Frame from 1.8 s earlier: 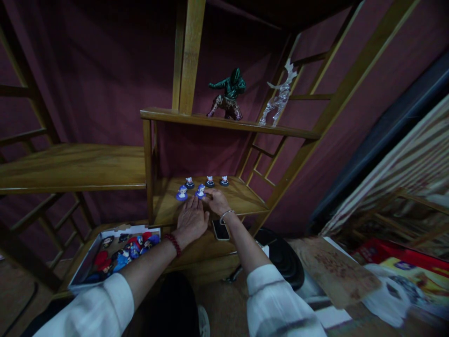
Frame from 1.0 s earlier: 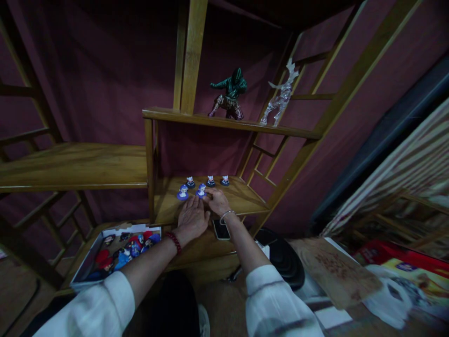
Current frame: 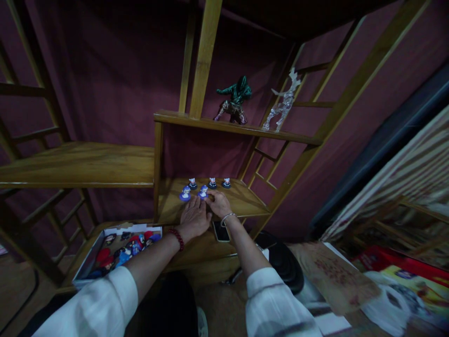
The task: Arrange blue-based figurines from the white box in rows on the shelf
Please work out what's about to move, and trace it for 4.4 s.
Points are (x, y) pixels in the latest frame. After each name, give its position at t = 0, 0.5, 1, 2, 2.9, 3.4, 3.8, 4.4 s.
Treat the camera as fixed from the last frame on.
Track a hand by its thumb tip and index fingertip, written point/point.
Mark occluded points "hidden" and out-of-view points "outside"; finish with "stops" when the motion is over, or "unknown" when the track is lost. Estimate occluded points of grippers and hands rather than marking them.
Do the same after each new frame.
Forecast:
left hand: (210, 213)/(204, 201) (210, 214)/(204, 201) (204, 219)/(202, 208) (187, 222)/(182, 206) (188, 223)/(183, 205) (179, 226)/(185, 209) (169, 241)/(182, 224) (146, 261)/(155, 257)
right hand: (206, 199)/(204, 193) (208, 197)/(206, 193) (208, 196)/(206, 194) (184, 198)/(189, 186) (185, 199)/(185, 186) (187, 203)/(186, 193) (180, 218)/(177, 210) (154, 252)/(145, 244)

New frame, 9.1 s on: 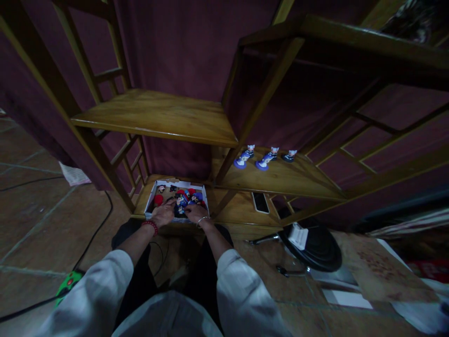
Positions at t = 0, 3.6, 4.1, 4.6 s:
left hand: (172, 210)/(178, 204) (176, 215)/(179, 215) stops

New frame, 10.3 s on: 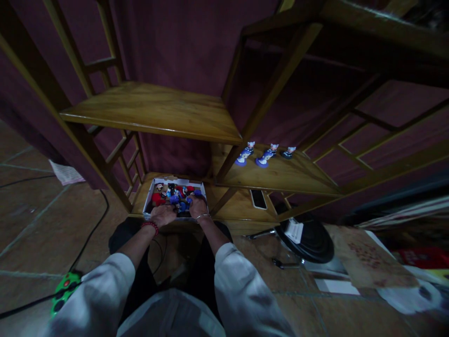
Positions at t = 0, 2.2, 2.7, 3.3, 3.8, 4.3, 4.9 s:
left hand: (176, 210)/(176, 213) (168, 212)/(175, 209) (170, 205)/(174, 202) (174, 204)/(176, 200) (174, 202)/(175, 200) (175, 202)/(174, 198) (176, 203)/(175, 202)

